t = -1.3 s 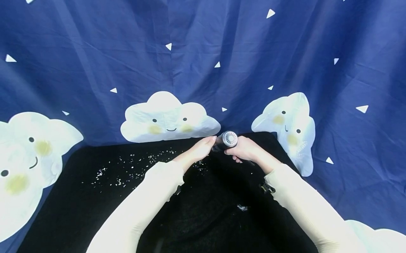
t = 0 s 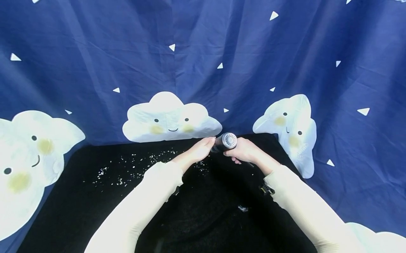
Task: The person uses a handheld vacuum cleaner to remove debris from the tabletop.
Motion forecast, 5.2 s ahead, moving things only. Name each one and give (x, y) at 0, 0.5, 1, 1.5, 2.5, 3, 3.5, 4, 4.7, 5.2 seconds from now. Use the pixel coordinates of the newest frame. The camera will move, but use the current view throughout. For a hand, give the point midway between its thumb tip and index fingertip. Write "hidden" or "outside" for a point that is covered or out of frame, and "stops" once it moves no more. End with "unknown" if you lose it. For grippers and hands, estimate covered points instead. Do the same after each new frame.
black handheld vacuum cleaner: (227, 142) (225, 141) (223, 142) (224, 141) (215, 138) (213, 139) (213, 139) (214, 140) stops
left hand: (214, 138) (213, 137) (210, 137) (212, 139) (203, 132) (202, 133) (202, 133) (203, 136) (204, 137) (208, 138)
right hand: (227, 157) (225, 156) (223, 155) (224, 156) (215, 151) (213, 152) (213, 152) (215, 153) stops

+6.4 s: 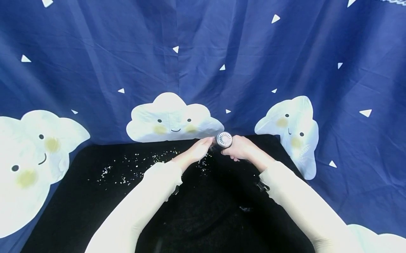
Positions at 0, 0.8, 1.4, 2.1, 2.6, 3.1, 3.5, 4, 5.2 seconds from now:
black handheld vacuum cleaner: (223, 141) (224, 144) (225, 145) (226, 144) (225, 145) (228, 145) (228, 146) (230, 147) (231, 153)
left hand: (214, 139) (214, 143) (216, 143) (216, 141) (215, 141) (218, 141) (218, 142) (221, 145) (220, 151)
right hand: (225, 155) (225, 159) (227, 160) (228, 158) (226, 158) (230, 158) (230, 160) (232, 162) (231, 168)

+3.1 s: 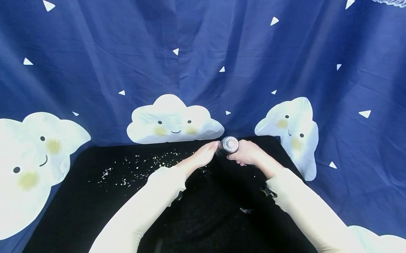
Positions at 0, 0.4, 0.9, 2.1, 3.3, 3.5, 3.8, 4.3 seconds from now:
black handheld vacuum cleaner: (228, 146) (228, 147) (230, 148) (231, 154) (235, 159) stops
left hand: (219, 142) (218, 143) (221, 147) (220, 152) (222, 155) stops
right hand: (230, 159) (230, 161) (232, 164) (232, 169) (236, 173) stops

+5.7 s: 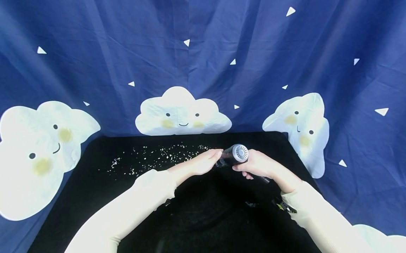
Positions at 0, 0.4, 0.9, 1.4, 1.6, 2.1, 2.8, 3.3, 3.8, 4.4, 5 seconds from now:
black handheld vacuum cleaner: (236, 155) (236, 156) (238, 155) (237, 155) (236, 155) (233, 154) (230, 154) (229, 152) (228, 151) (227, 148) (229, 147)
left hand: (223, 153) (227, 155) (228, 153) (229, 153) (228, 154) (224, 152) (221, 152) (218, 148) (217, 148) (219, 145) (219, 142)
right hand: (236, 171) (237, 170) (239, 170) (237, 169) (237, 169) (233, 168) (230, 168) (229, 167) (229, 166) (229, 162) (230, 161)

